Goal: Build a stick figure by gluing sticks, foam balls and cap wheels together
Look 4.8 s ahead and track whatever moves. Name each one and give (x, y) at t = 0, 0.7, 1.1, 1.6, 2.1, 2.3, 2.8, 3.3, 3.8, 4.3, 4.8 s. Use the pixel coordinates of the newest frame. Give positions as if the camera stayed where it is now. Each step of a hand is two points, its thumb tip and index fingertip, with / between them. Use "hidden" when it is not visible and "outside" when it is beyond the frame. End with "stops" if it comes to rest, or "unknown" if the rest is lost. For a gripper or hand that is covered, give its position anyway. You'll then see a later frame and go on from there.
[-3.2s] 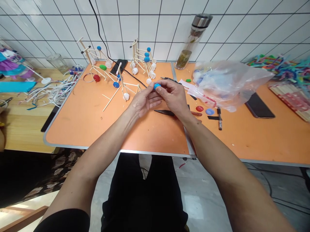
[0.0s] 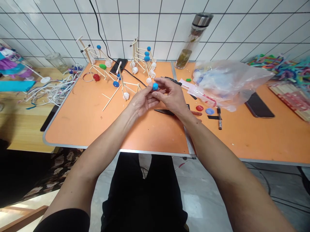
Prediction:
left hand: (152, 78)/(160, 85) (152, 77)/(159, 85) (154, 79)/(159, 85) (154, 77)/(160, 86) (153, 76)/(158, 87) (154, 77)/(159, 87) (155, 81)/(156, 89) (153, 86)/(156, 89) (152, 86)/(157, 88) (154, 84)/(156, 89) (155, 82)/(157, 89)
right hand: (150, 94)/(151, 82) (150, 92)/(150, 84) (151, 91)/(151, 83) (152, 90)/(151, 84) (151, 91)/(149, 86) (151, 90)/(150, 84) (150, 92)/(148, 88) stops

